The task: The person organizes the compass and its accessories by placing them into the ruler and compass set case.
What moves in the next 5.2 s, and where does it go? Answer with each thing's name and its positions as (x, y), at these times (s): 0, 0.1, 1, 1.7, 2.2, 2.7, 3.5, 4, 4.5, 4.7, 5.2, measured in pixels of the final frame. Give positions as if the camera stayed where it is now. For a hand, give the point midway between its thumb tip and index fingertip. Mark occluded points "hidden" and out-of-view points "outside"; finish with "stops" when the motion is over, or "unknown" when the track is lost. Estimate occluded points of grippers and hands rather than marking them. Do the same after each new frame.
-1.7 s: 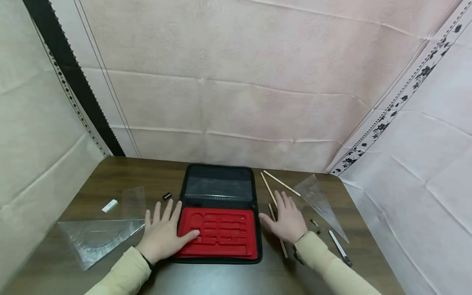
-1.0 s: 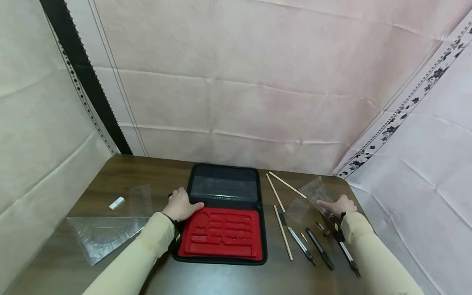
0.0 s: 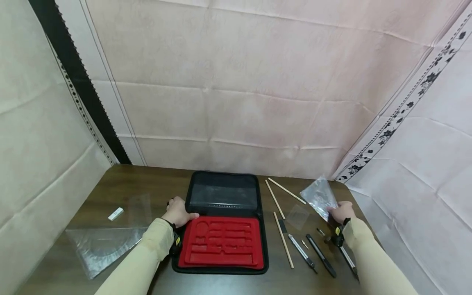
narrow clear set square in plastic sleeve: (322, 198) (324, 198) (226, 166) (232, 159) (233, 162) (231, 164) (225, 157) (224, 168) (229, 167) (235, 162) (239, 146)
right hand: (333, 207) (337, 204) (240, 165) (242, 159) (242, 163) (242, 162) (236, 157) (237, 166) (240, 170) (245, 165) (248, 150)

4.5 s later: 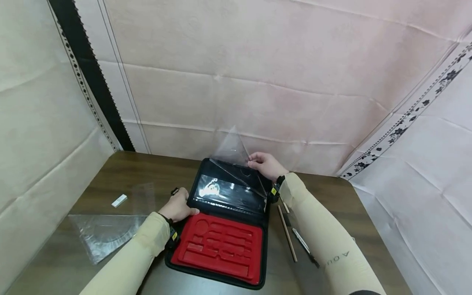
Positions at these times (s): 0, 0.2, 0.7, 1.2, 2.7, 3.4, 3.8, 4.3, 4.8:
black zip case with red tray: (224, 220) (224, 220) (224, 219) (224, 219) (225, 227) stops
narrow clear set square in plastic sleeve: (236, 159) (243, 154) (247, 138) (243, 148) (219, 188) (218, 193) (219, 194) (211, 200) (213, 199)
left hand: (192, 206) (190, 207) (189, 207) (189, 208) (194, 208) (193, 208) (193, 208) (186, 216) (189, 173)
right hand: (246, 162) (251, 158) (256, 143) (251, 152) (232, 186) (237, 193) (258, 189) (259, 196) (261, 195)

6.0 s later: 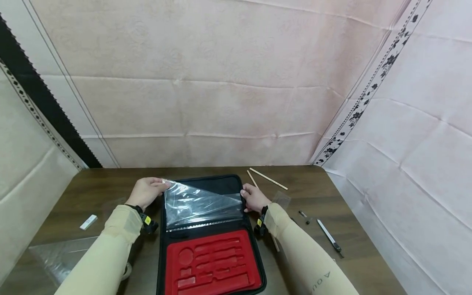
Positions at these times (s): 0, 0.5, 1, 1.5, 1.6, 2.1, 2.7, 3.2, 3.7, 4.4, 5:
left hand: (165, 183) (164, 180) (168, 187) (171, 183) (170, 183) (170, 192) (160, 179) (167, 180) (161, 181) (162, 185) (161, 187)

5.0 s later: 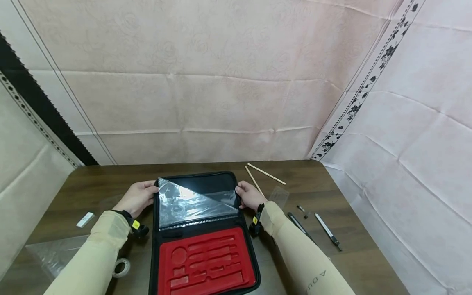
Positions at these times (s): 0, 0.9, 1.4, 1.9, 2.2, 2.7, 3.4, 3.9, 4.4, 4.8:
small thin erasing shield template: (279, 197) (279, 197) (279, 197) (279, 197) (279, 197) (278, 197) (278, 176) (226, 181) (224, 189) (220, 194)
right hand: (234, 190) (234, 190) (234, 190) (235, 189) (255, 185) (279, 196) (274, 174) (235, 176) (230, 185) (226, 190)

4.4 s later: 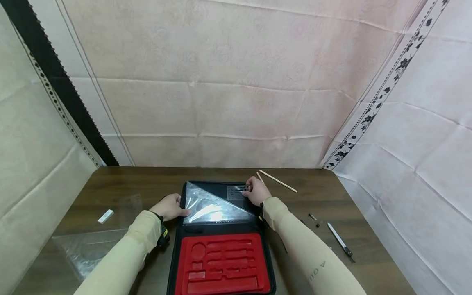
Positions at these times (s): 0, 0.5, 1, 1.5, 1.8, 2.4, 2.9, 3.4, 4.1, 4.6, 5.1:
small thin erasing shield template: (237, 193) (233, 197) (233, 205) (239, 207) (239, 207) hidden hidden hidden hidden hidden hidden
small thin erasing shield template: (130, 207) (130, 207) (130, 207) (130, 207) (130, 207) (135, 203) (138, 200) (140, 201) (143, 200) (145, 198) (187, 183)
left hand: (184, 209) (185, 210) (184, 209) (185, 209) (183, 210) (141, 197) (141, 202) (136, 206) (134, 207) (132, 201) unknown
right hand: (243, 189) (239, 194) (239, 201) (254, 190) (255, 197) stops

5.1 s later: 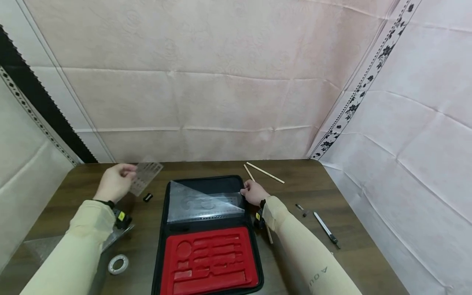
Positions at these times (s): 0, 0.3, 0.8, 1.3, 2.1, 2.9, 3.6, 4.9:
black zip case with red tray: (206, 231) (206, 232) (208, 231) (207, 231) (208, 232) (206, 232) (208, 232) (210, 212)
small thin erasing shield template: (171, 180) (197, 170) (219, 185) (219, 196) (220, 205) (211, 207) hidden hidden
small black pencil sharpener: (147, 197) (147, 197) (147, 197) (147, 197) (147, 197) hidden hidden (186, 219)
right hand: (241, 191) (240, 191) (239, 191) (240, 191) (240, 192) (241, 192) (241, 191) (244, 178)

